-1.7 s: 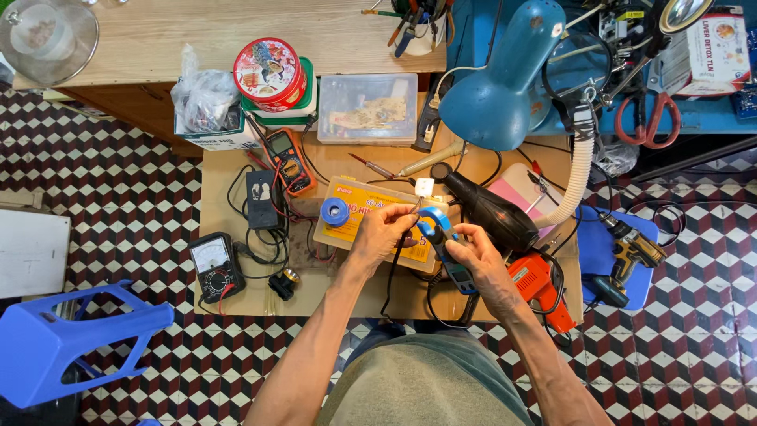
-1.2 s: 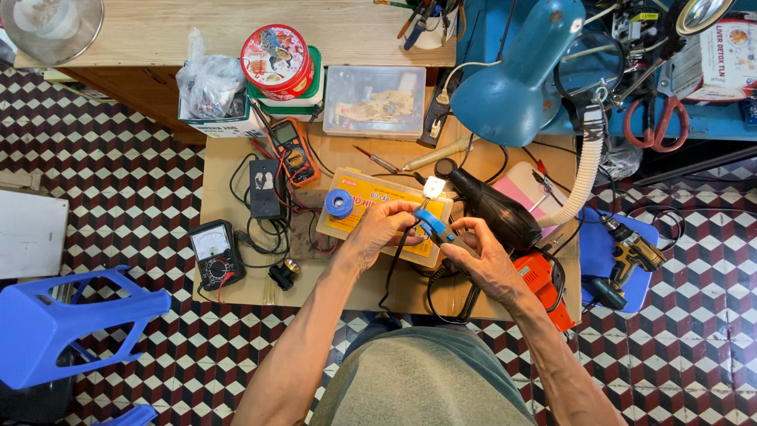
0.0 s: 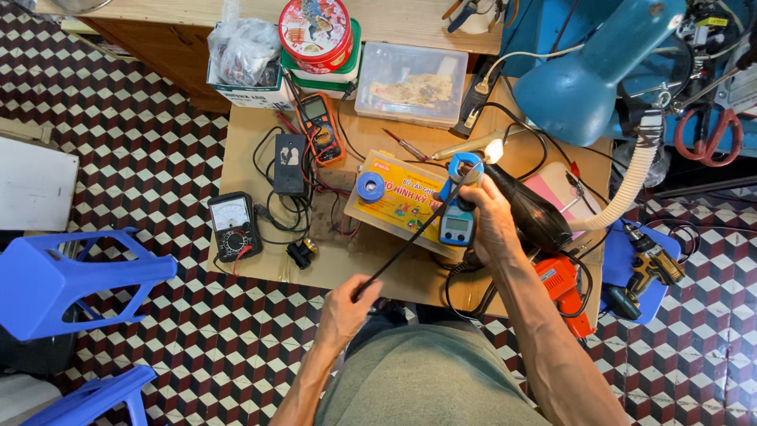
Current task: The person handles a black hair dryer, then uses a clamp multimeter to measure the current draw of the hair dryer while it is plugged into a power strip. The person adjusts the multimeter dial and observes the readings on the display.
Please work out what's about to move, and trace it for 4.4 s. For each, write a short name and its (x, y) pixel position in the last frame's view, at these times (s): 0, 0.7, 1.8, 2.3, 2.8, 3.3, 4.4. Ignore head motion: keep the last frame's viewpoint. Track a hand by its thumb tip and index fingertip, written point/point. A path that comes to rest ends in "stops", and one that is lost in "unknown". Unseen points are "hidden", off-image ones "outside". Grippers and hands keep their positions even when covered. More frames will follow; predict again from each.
blue clamp multimeter: (459, 201) (425, 207) (425, 189) stops
black extension cord with white socket: (492, 151) (437, 173) (441, 162) (451, 147) (447, 175) (448, 190) (441, 202)
left hand: (375, 288)/(374, 291) (251, 246)/(275, 245) (418, 200)/(416, 168) (441, 96)/(438, 94) (469, 95)/(467, 89) (467, 113)/(469, 115) (466, 123)/(467, 124)
right hand: (463, 189)/(455, 173) (420, 204)/(425, 183) (477, 174)/(449, 174) (455, 176)/(459, 167) (478, 136)/(496, 125) (477, 120)/(481, 122) (470, 131)/(475, 125)

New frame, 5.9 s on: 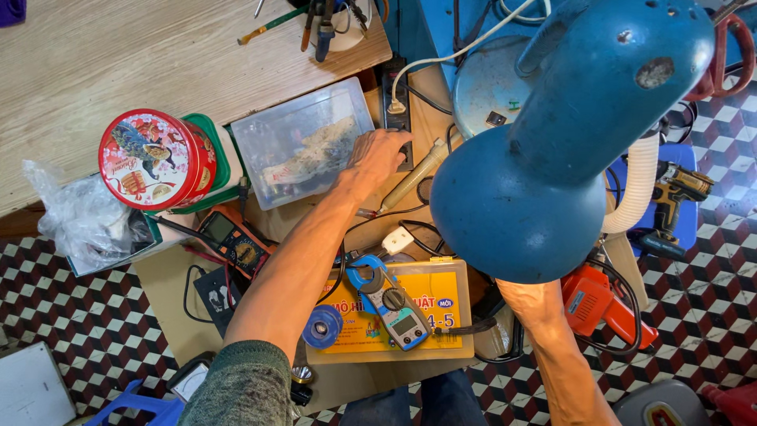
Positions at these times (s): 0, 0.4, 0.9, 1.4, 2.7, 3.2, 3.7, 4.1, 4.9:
left hand: (401, 158)/(409, 137) (398, 161)/(407, 155) (396, 152)/(402, 153) (405, 149)/(412, 151) (400, 159)/(401, 157) (395, 148)/(401, 148) (406, 153)/(406, 154) (362, 180)/(360, 155) (405, 202)/(392, 204)
right hand: (490, 241)/(498, 221) (490, 258)/(495, 248) (495, 266)/(494, 253) (545, 258)/(540, 242) (547, 261)/(537, 264) (536, 259)/(525, 256) (529, 256)/(512, 248) (516, 272)/(502, 262) (511, 278)/(499, 270)

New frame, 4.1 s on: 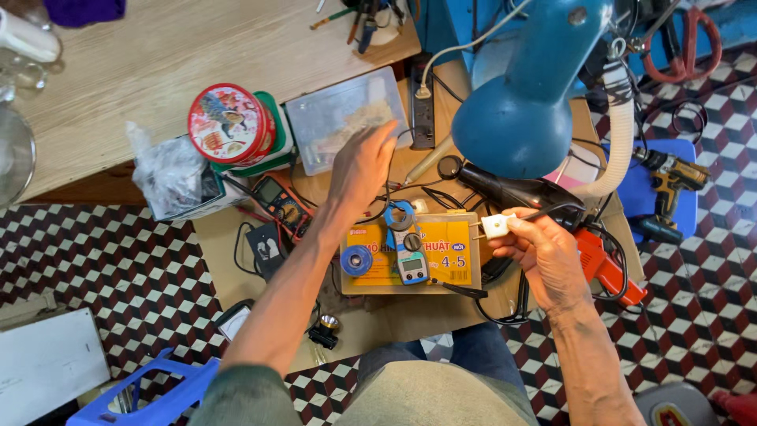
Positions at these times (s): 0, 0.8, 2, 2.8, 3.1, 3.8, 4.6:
black extension cord with white socket: (418, 207) hidden (461, 229) (472, 242) (474, 242) (462, 250) (468, 260)
white hair dryer plug with black cord: (496, 225) (495, 234) (492, 228) (491, 234) (492, 232) (495, 247) (569, 273)
left hand: (392, 142)/(391, 122) (424, 179)/(412, 181) (463, 243)/(461, 209) (474, 251)/(469, 226) (474, 252)/(470, 227) (445, 254)/(449, 254) (454, 248)/(449, 251)
right hand: (518, 221)/(506, 215) (513, 227)/(503, 223) (501, 227)/(496, 214) (498, 231)/(498, 223) (496, 230)/(497, 224) (511, 242)/(503, 240) (599, 268)/(583, 244)

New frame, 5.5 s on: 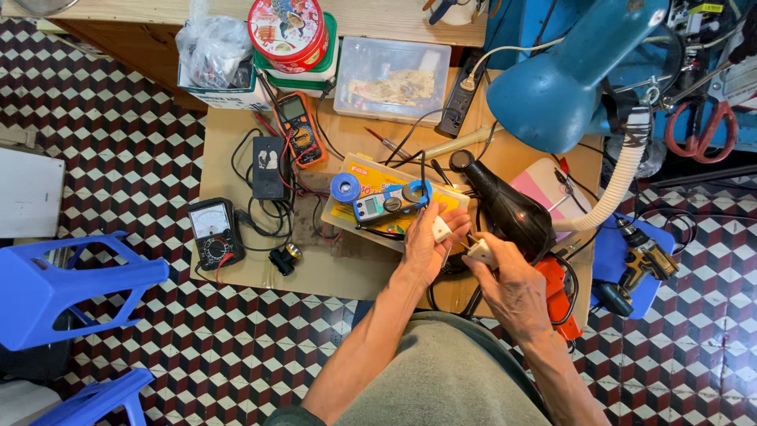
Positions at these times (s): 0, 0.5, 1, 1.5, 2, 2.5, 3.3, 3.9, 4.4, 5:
black extension cord with white socket: (440, 230) (437, 222) (442, 222) (439, 224) (441, 223) (441, 219) (439, 219) (440, 210) stops
white hair dryer plug with black cord: (480, 252) (456, 244) (455, 238) (450, 238) (452, 237) (454, 230) (458, 227) (463, 219) stops
left hand: (431, 202)/(443, 207) (420, 197)/(435, 200) (425, 199)/(442, 203) (426, 202)/(438, 209) (426, 200)/(442, 212) (425, 200)/(442, 208) (381, 226)/(369, 197) (390, 240)/(373, 202) (387, 249)/(374, 209) (389, 249)/(374, 210)
right hand: (467, 262)/(482, 234) (444, 253)/(460, 235) (444, 248)/(462, 238) (442, 246)/(462, 243) (446, 245)/(460, 243) (446, 238)/(461, 226) (451, 235)/(459, 216) (407, 236)/(414, 229) (403, 226)/(396, 213) (389, 246)/(390, 233)

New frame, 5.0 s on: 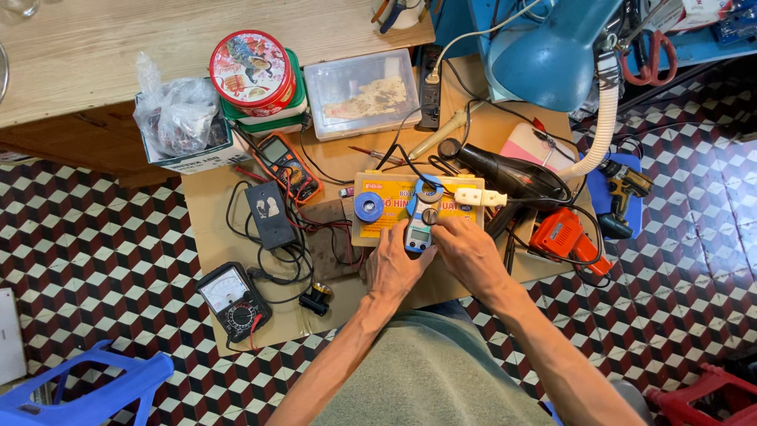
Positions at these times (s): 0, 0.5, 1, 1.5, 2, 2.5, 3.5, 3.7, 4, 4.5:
right hand: (438, 246)/(435, 234) (443, 229)/(430, 215) (439, 218)/(430, 216) (425, 219)/(436, 220) (426, 214)/(436, 221) (424, 222)/(431, 220) (431, 224)/(437, 223) (431, 223)/(437, 224) (431, 225)/(436, 222) (470, 243)/(472, 235)

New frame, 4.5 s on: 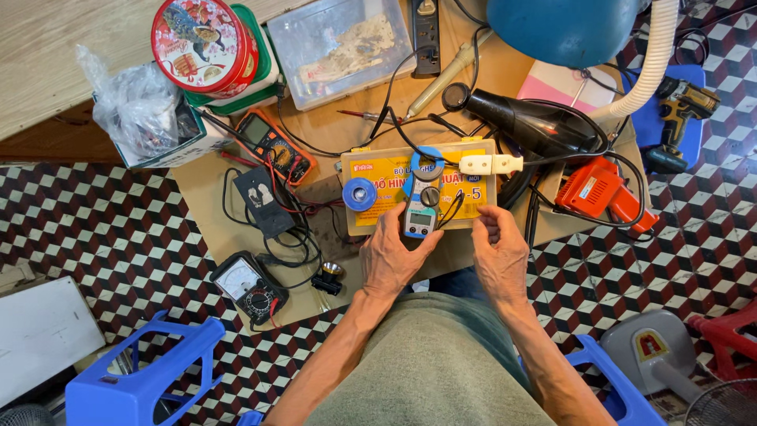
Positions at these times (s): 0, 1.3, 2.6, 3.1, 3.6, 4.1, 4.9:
blue clamp multimeter: (423, 194) (426, 197) (421, 193) (422, 194) (424, 193) (432, 210) (425, 210)
left hand: (438, 237)/(400, 205) (438, 241)/(406, 208) (438, 237)/(404, 205) (437, 238)/(404, 205) (438, 239)/(405, 206) (440, 252)/(409, 218) (435, 253)/(409, 211)
right hand: (477, 221)/(481, 210) (448, 218)/(451, 206) (430, 200)/(437, 195) (435, 193)/(440, 191) (444, 193)/(445, 186) (453, 210)/(454, 201) (434, 218)/(440, 212)

